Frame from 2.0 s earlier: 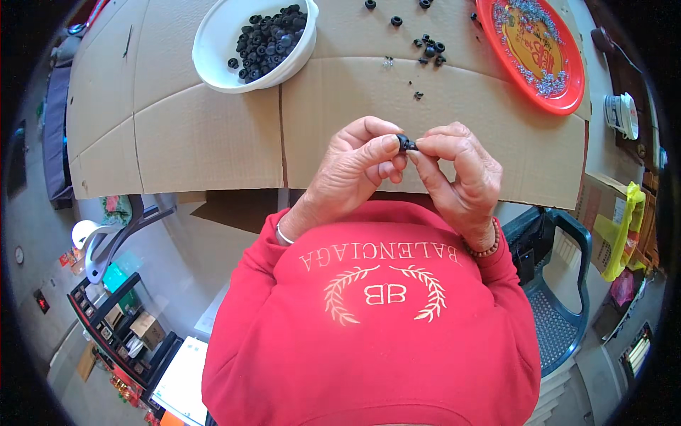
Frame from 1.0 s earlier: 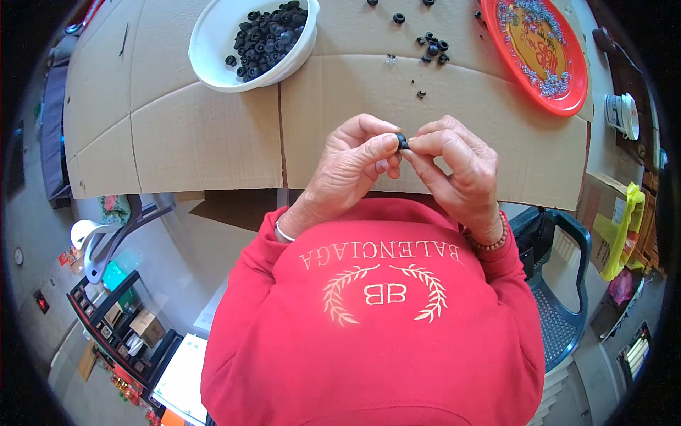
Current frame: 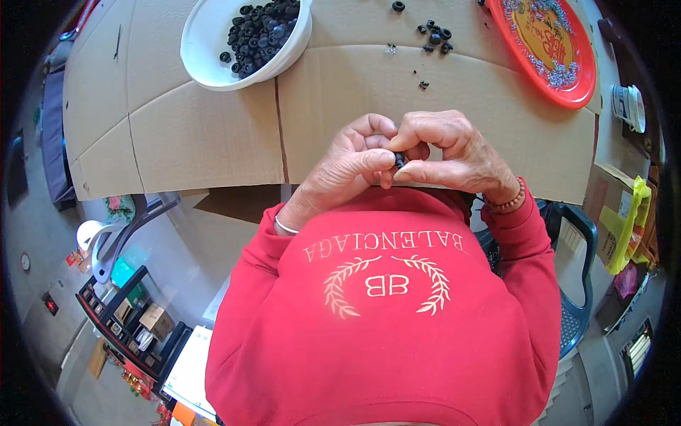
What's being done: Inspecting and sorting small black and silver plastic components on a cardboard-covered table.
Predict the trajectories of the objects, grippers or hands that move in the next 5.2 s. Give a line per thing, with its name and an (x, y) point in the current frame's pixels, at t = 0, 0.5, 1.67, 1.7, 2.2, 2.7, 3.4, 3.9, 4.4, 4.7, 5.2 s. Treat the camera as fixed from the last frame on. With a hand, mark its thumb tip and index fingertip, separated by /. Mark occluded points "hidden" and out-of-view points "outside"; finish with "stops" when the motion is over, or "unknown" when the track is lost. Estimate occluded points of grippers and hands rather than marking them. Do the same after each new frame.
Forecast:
black round plastic cap: (398, 160) (395, 129) (393, 135) (393, 135) (396, 142) (392, 152) (408, 151) (392, 128) hidden hidden hidden
left hand: (390, 153)/(391, 129) (380, 129)/(388, 117) (376, 132)/(385, 120) (376, 132)/(385, 121) (380, 139)/(386, 126) (386, 146)/(389, 125) (397, 150)/(404, 130) (378, 123)/(377, 114) (301, 45)/(293, 28) (384, 86)/(383, 73) (373, 67)/(370, 46)
right hand: (400, 177)/(399, 160) (406, 139)/(411, 127) (412, 158)/(418, 142) (413, 156)/(419, 141) (412, 149)/(416, 144) (400, 167)/(391, 138) (404, 170)/(408, 154) (403, 148)/(402, 127) (463, 53)/(464, 42) (424, 42)/(427, 33) (441, 50)/(442, 36)

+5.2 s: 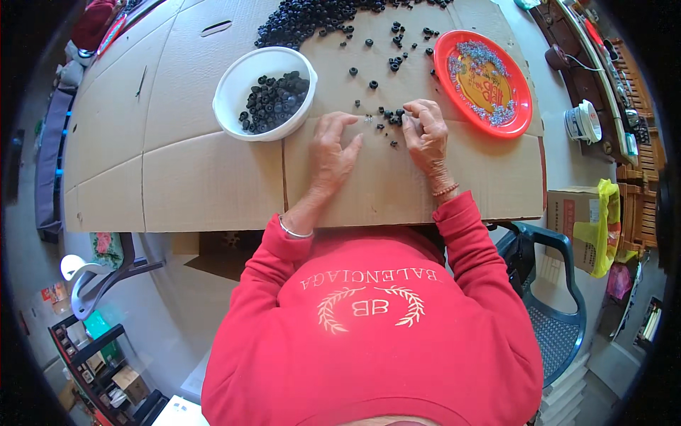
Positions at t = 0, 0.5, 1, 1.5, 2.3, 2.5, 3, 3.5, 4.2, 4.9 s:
black round plastic cap: hidden hidden hidden hidden (384, 115) (384, 115) (385, 115) (385, 114) (373, 107) (377, 135)
left hand: (354, 136)/(352, 119) (352, 128)/(344, 102) (354, 126)/(352, 102) (372, 134)/(375, 124) (357, 126)/(355, 117) (364, 136)/(364, 126) (378, 127)/(381, 112) (379, 124)/(384, 110) (367, 112)/(371, 100) (368, 141)/(369, 128)
right hand: (405, 117)/(404, 106) (369, 125)/(371, 118) (404, 120)/(405, 116) (397, 116)/(396, 113) (398, 121)/(401, 119) (399, 123)/(402, 120) (398, 126)/(399, 124) (400, 132)/(402, 129) stops

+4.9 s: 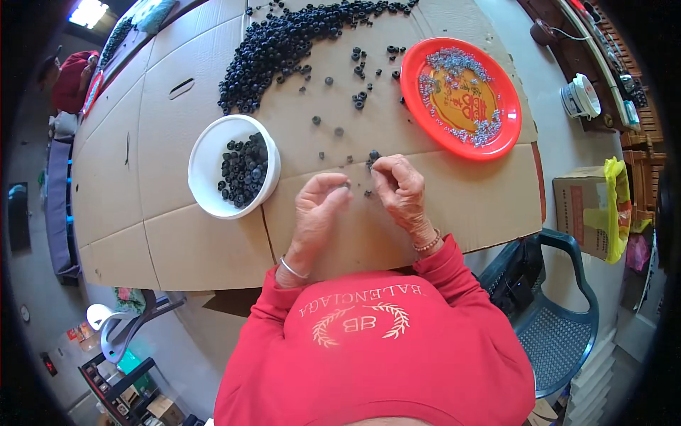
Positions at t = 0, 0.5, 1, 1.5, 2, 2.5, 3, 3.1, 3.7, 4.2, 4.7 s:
black round plastic cap: (347, 185) (349, 193) (349, 198) (353, 202) (372, 232) (372, 258) (371, 245) (368, 234) (358, 209) (367, 217) (366, 218)
small black plastic insert: hidden hidden (325, 177) (325, 177) (325, 177) (337, 178) (350, 180) (366, 184) (377, 209) (372, 218) (371, 221)
tiny silver component: hidden (377, 166) (364, 195) (362, 204) hidden hidden hidden hidden hidden hidden hidden
left hand: (341, 190)/(341, 176) (342, 194)/(346, 182) (341, 196)/(347, 186) (345, 201)/(351, 193) (370, 235)/(371, 229) (371, 259)/(381, 253) (370, 245)/(379, 241) (365, 236)/(373, 229) (348, 207)/(356, 196) (356, 214)/(364, 204) (357, 215)/(366, 206)
right hand: (376, 171)/(377, 168) (379, 171)/(380, 166) (370, 203)/(369, 194) (368, 206)/(367, 201) (377, 241)/(389, 231) (347, 183)/(338, 179) (359, 186)/(355, 176) (372, 189)/(369, 182) (384, 215)/(383, 201) (383, 219)/(386, 212) (381, 221)/(381, 216)

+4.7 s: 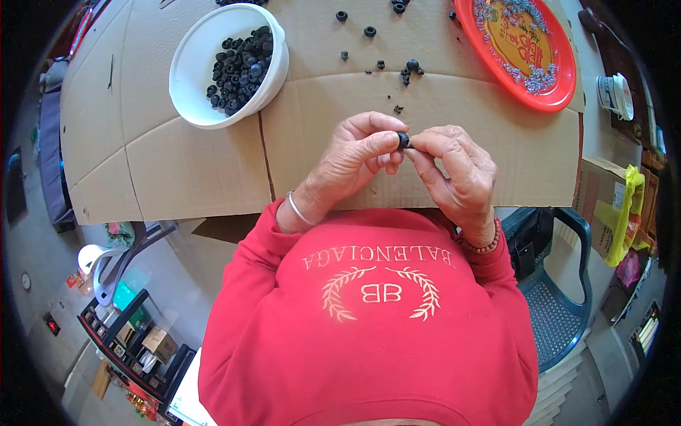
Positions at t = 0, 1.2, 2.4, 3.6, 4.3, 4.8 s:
black round plastic cap: (402, 140) (395, 207) hidden hidden hidden hidden
glossy black round plastic cap: (412, 65) (412, 65) (394, 86) (347, 78) (356, 87) (357, 104)
small black plastic insert: hidden hidden hidden hidden (405, 90) (422, 88)
left hand: (387, 135)/(399, 125) (389, 206)/(394, 204) (344, 104)/(339, 81) (349, 90)/(349, 69) (352, 93)/(358, 74) (340, 104)/(353, 90)
right hand: (416, 147)/(420, 140) (396, 218)/(403, 204) (401, 93)/(399, 82) (386, 77)/(382, 67) (415, 95)/(412, 87) (423, 96)/(422, 87)

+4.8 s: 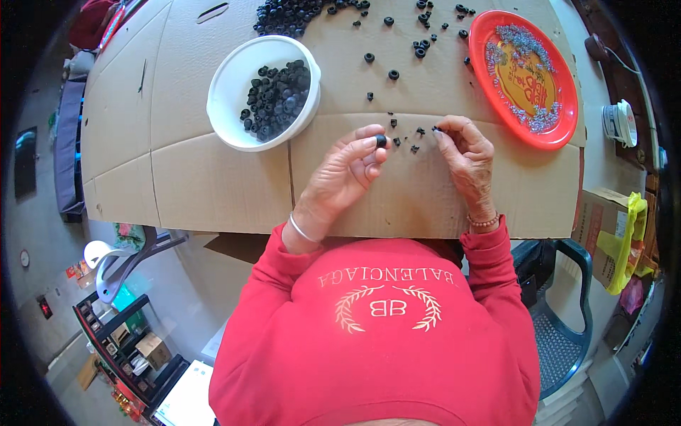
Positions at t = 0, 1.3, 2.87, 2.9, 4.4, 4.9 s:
glossy black round plastic cap: (380, 142) (396, 161) (390, 196) (391, 196) (392, 182) (395, 179)
small black plastic insert: (436, 129) (410, 163) hidden hidden (420, 173) (420, 161)
left hand: (364, 140)/(376, 128) (382, 159)/(389, 149) (380, 197)/(390, 188) (381, 196)/(392, 188) (380, 180)/(390, 173) (383, 180)/(387, 170)
right hand: (437, 136)/(437, 127) (411, 172)/(412, 158) (442, 141)/(440, 132) (439, 137)/(436, 129) (423, 178)/(421, 168) (423, 164)/(423, 158)

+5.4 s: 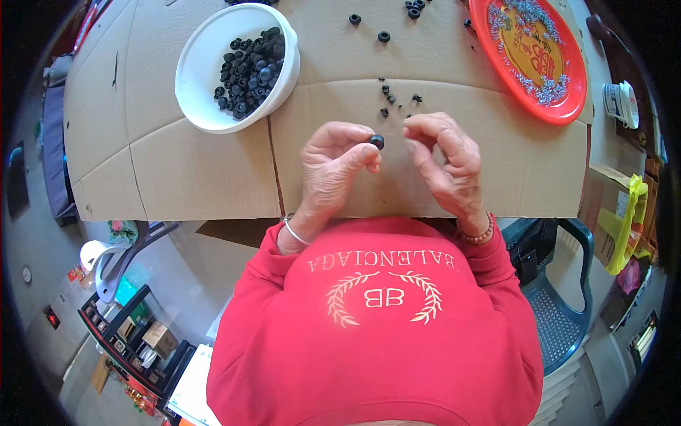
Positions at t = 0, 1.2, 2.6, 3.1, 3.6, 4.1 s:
left hand: (370, 150)/(362, 134) (383, 159)/(381, 140) (375, 156)/(370, 142) (367, 155)/(362, 139) (369, 160)/(364, 143) (377, 160)/(373, 140)
right hand: (413, 141)/(409, 124) (395, 153)/(394, 143) (400, 161)/(395, 144) (383, 167)/(377, 133) (385, 161)/(381, 147) (390, 160)/(388, 149)

